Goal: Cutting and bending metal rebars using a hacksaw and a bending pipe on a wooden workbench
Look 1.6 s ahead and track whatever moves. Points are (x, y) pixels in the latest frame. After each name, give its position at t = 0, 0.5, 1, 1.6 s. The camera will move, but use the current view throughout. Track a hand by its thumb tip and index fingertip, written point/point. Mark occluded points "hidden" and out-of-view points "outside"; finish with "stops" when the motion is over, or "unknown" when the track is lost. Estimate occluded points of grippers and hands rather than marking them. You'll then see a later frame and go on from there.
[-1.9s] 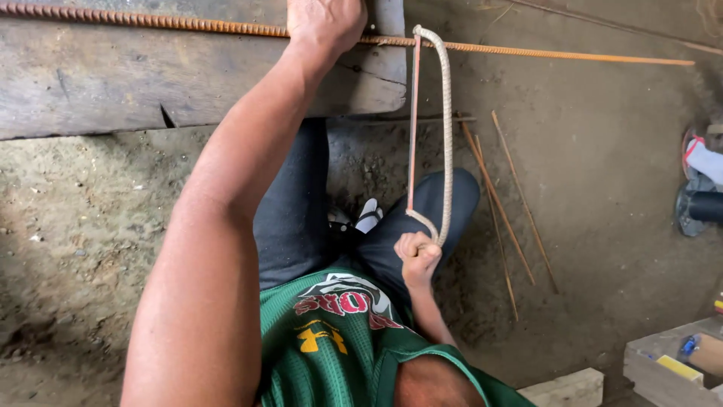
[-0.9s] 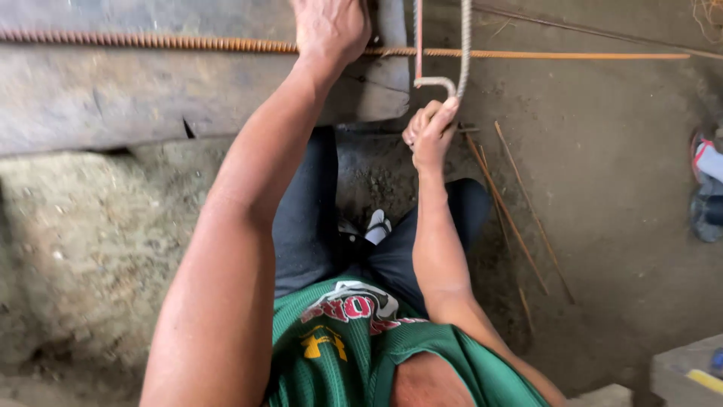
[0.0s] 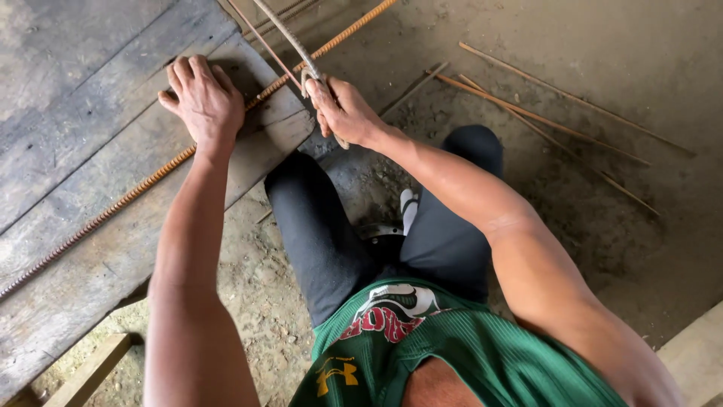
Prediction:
left hand: (215, 69)/(207, 67) (243, 83)/(236, 76) (277, 108)/(268, 73) (248, 109)/(243, 74)
right hand: (311, 84)/(307, 98) (313, 91)/(310, 109) (315, 97)/(318, 109) (321, 92)/(322, 96)

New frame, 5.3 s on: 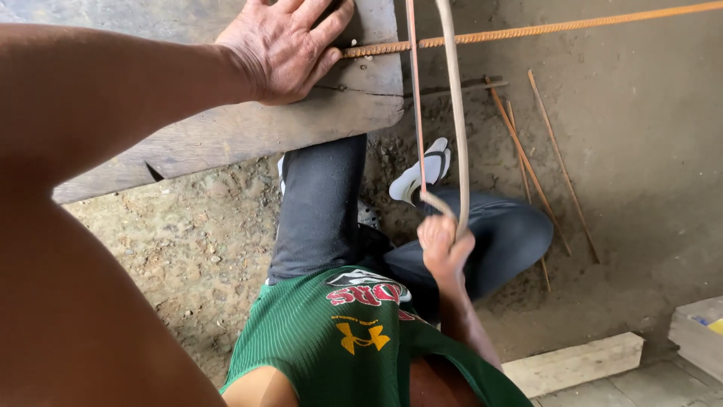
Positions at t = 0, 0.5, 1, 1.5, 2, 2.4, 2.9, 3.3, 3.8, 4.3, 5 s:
hacksaw with bent rebar frame: (435, 102) (431, 77) (429, 6) (428, 36) (431, 109) (436, 119) (426, 10) (429, 101) (431, 85) (433, 5) (429, 23)
right hand: (442, 218)/(443, 226) (445, 200)/(436, 202) (422, 89)/(425, 116) (441, 156)/(434, 149) (461, 230)/(443, 251) (486, 238)/(475, 245) (436, 98)/(419, 114) (427, 221)/(440, 225) (433, 205)/(436, 229) (453, 112)/(427, 137) (434, 146)/(416, 166)

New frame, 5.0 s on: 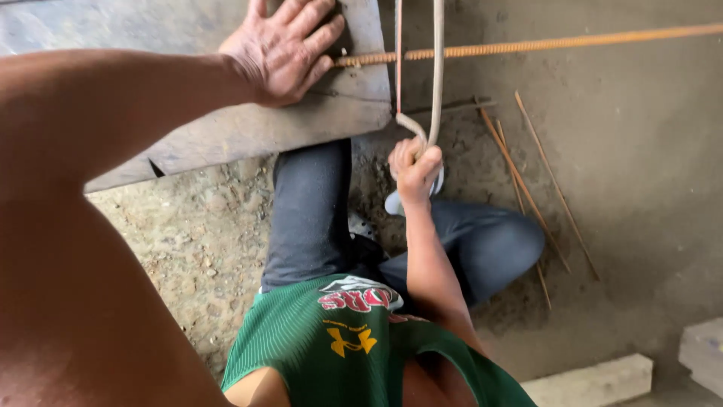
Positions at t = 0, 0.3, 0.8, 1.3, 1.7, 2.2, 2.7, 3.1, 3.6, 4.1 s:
hacksaw with bent rebar frame: (418, 45) (424, 132) (420, 107) (418, 46) (426, 117) (426, 140) (420, 39) (423, 74) (429, 114) outside
right hand: (426, 156)/(410, 176) (444, 239)/(424, 250) (415, 216)/(420, 235) (430, 157)/(409, 171) (414, 220)/(423, 239) (427, 245)/(414, 236) (439, 131)/(417, 155) (447, 173)/(423, 198) (454, 219)/(439, 245) (432, 102)/(402, 119)

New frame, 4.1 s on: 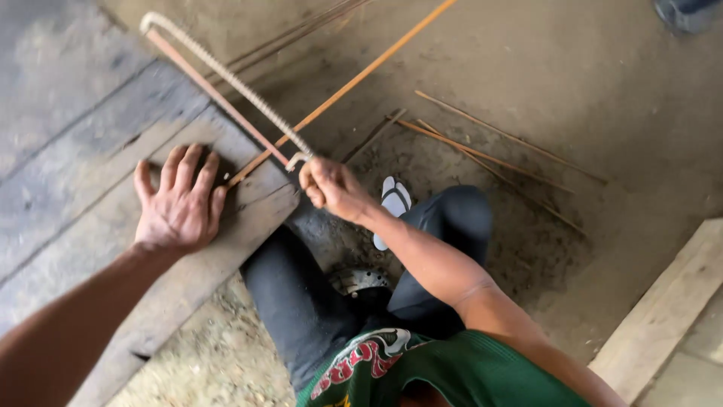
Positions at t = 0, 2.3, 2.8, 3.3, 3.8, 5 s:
hacksaw with bent rebar frame: (229, 96) (260, 111) (327, 169) (329, 172) (282, 125) (271, 116)
right hand: (313, 163)/(305, 187) (354, 165)/(351, 198) (394, 242)/(399, 248) (387, 250)/(383, 246) (345, 184)/(351, 207) (327, 168)/(333, 191)

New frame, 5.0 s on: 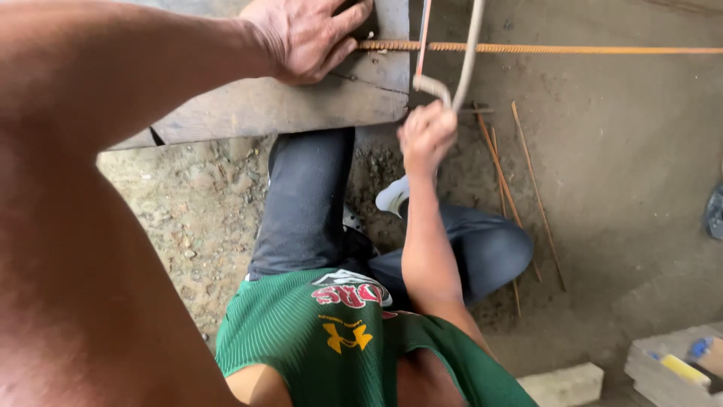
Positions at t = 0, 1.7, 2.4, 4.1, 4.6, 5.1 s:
hacksaw with bent rebar frame: (448, 28) (444, 16) (451, 13) (424, 83) (424, 95) (427, 119)
right hand: (447, 122)/(431, 146) (444, 141)/(421, 157) (461, 137)/(424, 156) (436, 184)/(421, 199) (417, 207)/(419, 200) (429, 228)/(429, 231)

